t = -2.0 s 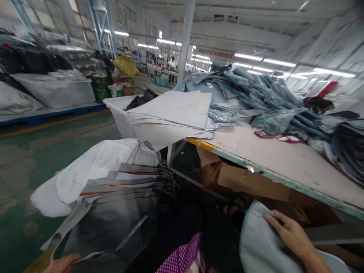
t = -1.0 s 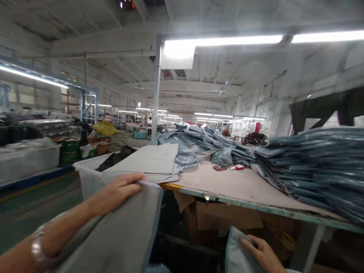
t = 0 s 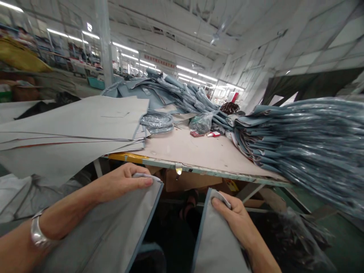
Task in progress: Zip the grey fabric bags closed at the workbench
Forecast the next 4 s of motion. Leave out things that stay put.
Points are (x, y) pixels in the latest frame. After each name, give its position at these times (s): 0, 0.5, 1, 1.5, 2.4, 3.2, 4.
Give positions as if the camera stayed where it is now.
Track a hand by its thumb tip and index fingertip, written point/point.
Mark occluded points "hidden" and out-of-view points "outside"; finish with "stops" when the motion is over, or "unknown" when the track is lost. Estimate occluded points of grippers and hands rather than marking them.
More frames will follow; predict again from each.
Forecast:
grey fabric bag panel with blue zipper edge: (105, 234) (140, 211) (153, 206) (159, 194) stops
grey fabric bag panel with blue zipper edge: (219, 241) (196, 211) (198, 199) stops
left hand: (157, 182)/(149, 191) (167, 178)/(170, 180) (172, 185)/(166, 184) (178, 174)/(170, 180) (178, 172)/(173, 177) (178, 171)/(172, 176) (178, 170)/(173, 173)
right hand: (212, 198)/(212, 209) (185, 182)/(191, 197) (187, 174)/(192, 189) (186, 174)/(196, 185) (184, 175)/(193, 184) stops

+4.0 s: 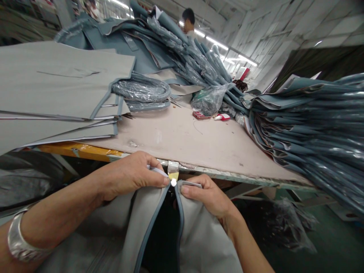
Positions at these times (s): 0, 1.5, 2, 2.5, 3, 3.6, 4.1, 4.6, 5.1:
grey fabric bag panel with blue zipper edge: (131, 231) (137, 223) (136, 224) (139, 228) (139, 227) stops
grey fabric bag panel with blue zipper edge: (205, 238) (203, 231) (198, 232) (196, 233) (197, 234) (192, 227) (198, 228) (199, 229) (200, 230)
left hand: (170, 181)/(161, 183) (173, 181)/(162, 185) (175, 182)/(163, 184) (172, 186)/(162, 191) (174, 183)/(163, 187) (174, 182)/(163, 186) (171, 186)/(160, 184) stops
right hand: (180, 189)/(193, 200) (180, 186)/(193, 197) (179, 184)/(192, 197) (177, 191)/(188, 202) (178, 190)/(185, 202) (177, 186)/(184, 198) (177, 192)/(188, 202) (177, 196)/(188, 205) (178, 196)/(189, 205)

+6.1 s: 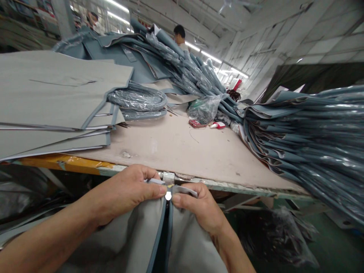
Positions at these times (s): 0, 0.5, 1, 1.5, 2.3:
left hand: (172, 193)/(162, 196) (169, 194)/(159, 197) (168, 202)/(158, 200) (170, 193)/(161, 199) unknown
right hand: (173, 200)/(182, 210) (171, 199)/(178, 211) (174, 204)/(178, 211) (177, 196)/(180, 205) outside

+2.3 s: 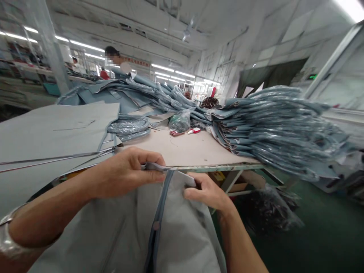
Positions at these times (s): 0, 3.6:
left hand: (170, 176)/(162, 180) outside

